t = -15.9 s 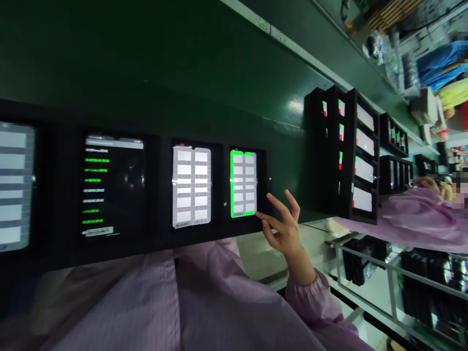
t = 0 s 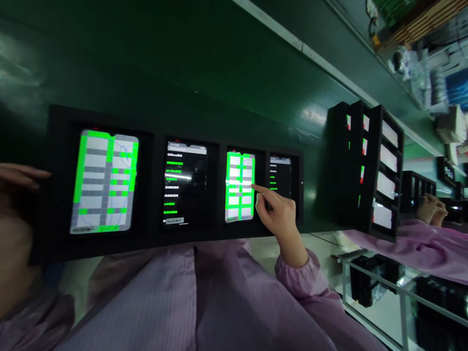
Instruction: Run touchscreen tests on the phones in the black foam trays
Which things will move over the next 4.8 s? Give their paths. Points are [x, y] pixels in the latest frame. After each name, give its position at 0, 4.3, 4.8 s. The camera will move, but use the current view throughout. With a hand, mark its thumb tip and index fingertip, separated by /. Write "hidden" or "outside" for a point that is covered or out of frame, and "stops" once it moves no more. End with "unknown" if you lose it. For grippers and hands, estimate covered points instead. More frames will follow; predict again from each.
right hand: [260, 193]/[249, 195] [258, 225]/[261, 243] [266, 219]/[270, 238]

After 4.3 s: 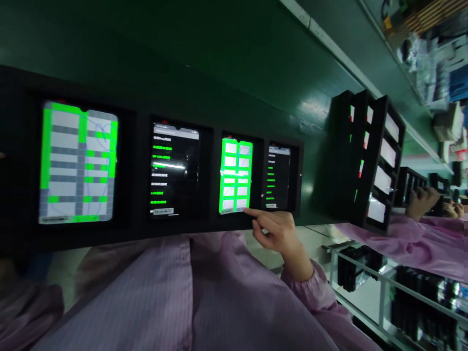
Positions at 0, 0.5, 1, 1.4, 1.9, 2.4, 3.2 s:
right hand: [254, 217]/[256, 235] [263, 212]/[266, 231] [238, 190]/[236, 211] [216, 170]/[209, 178] [140, 171]/[144, 170] [136, 196]/[156, 203] [136, 251]/[154, 251]

